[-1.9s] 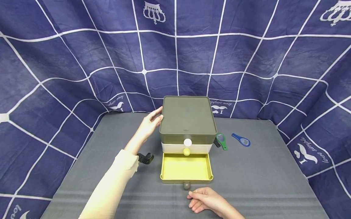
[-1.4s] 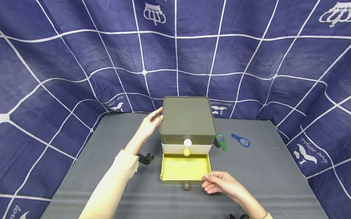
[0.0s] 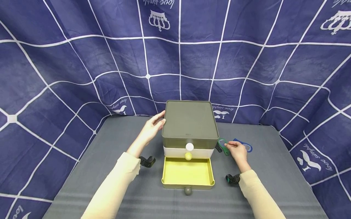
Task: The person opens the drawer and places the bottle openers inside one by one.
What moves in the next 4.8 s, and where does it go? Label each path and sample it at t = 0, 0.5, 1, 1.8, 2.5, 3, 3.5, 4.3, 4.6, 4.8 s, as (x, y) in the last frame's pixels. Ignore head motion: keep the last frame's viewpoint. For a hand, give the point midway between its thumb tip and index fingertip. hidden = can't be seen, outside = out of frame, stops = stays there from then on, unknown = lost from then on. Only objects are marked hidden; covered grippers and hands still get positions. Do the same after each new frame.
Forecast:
green bottle opener: (224, 146) (224, 145) (224, 146) (225, 149) (219, 163) (203, 169) (193, 175) (188, 180) stops
right hand: (227, 145) (226, 149) (226, 149) (227, 154) (221, 170) (205, 175) (195, 181) (193, 183) (192, 181) (193, 177)

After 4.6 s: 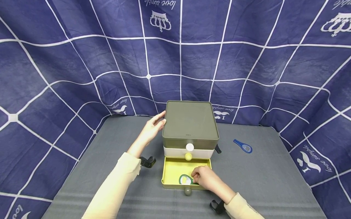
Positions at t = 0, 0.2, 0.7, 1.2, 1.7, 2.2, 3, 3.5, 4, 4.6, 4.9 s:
black bottle opener: (217, 148) (217, 148) (217, 148) (217, 148) (217, 148) (217, 148) (217, 148) (217, 149) (222, 154) (222, 169) (211, 171)
right hand: (192, 181) (193, 178) (211, 165) (220, 152) (219, 147) (217, 148) (217, 151) (218, 155) (225, 164) (226, 178) (216, 180)

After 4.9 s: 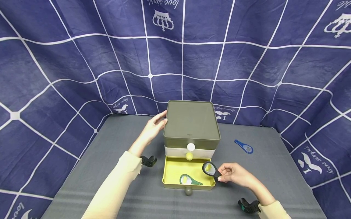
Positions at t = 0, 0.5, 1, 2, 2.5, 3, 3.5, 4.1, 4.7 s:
black bottle opener: (212, 171) (196, 171) (184, 173) stops
right hand: (217, 180) (200, 179) (188, 180) (189, 176) (203, 168) (226, 156) (240, 146) (248, 147) (248, 148)

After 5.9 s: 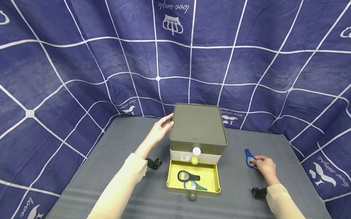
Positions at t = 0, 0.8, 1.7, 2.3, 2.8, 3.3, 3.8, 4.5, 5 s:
blue bottle opener: (250, 159) (242, 165) (207, 176) (194, 182) stops
right hand: (255, 162) (244, 166) (207, 176) (194, 181) (196, 180) (198, 179) (190, 201) (187, 210) (189, 201)

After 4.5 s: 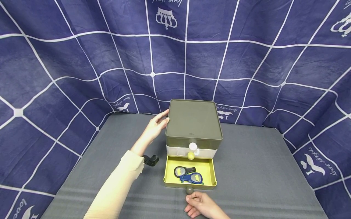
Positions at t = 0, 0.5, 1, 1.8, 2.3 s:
yellow drawer with olive knob: (190, 173) (190, 172) (190, 171) (190, 159) (190, 158)
right hand: (184, 205) (186, 196) (186, 192) (186, 168) (186, 167)

